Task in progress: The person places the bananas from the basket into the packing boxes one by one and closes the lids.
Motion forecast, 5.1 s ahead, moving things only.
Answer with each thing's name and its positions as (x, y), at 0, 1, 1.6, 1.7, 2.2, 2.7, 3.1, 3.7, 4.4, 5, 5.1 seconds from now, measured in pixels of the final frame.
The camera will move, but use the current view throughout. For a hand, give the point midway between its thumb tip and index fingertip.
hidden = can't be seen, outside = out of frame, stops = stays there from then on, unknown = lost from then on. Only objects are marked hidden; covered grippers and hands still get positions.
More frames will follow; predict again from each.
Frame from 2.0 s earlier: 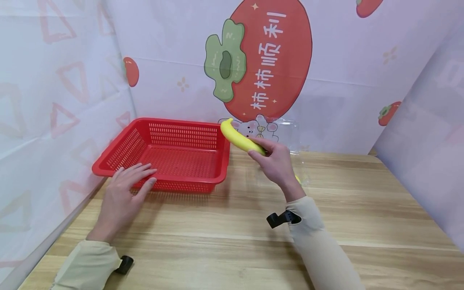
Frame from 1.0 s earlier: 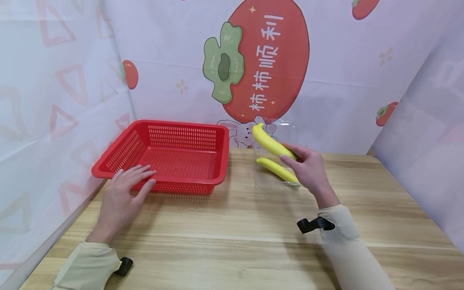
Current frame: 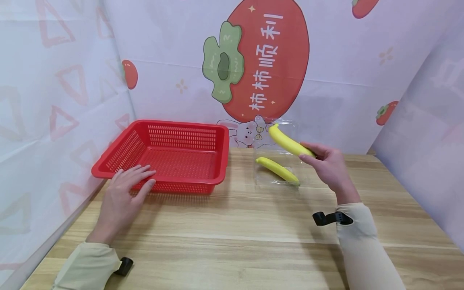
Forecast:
yellow banana: (290, 144) (279, 166) (277, 168) (277, 168) (274, 169) (274, 169) (278, 169) stops
right hand: (302, 149) (291, 168) (289, 173) (289, 174) (286, 175) (285, 175) (286, 169) (298, 149) (307, 132) (303, 127) (301, 128)

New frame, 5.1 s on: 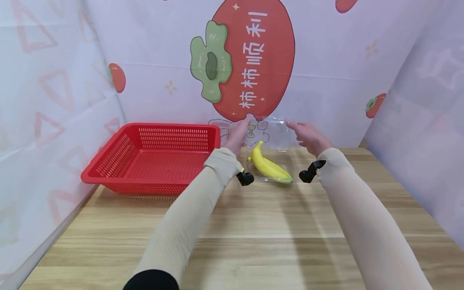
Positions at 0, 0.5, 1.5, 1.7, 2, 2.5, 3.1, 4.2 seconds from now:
clear plastic clamshell box: (270, 155) (271, 154) (272, 156) (272, 157) (272, 161) (271, 164) stops
left hand: (250, 117) (250, 118) (250, 125) (251, 132) (251, 140) (252, 153) (252, 163) (250, 164)

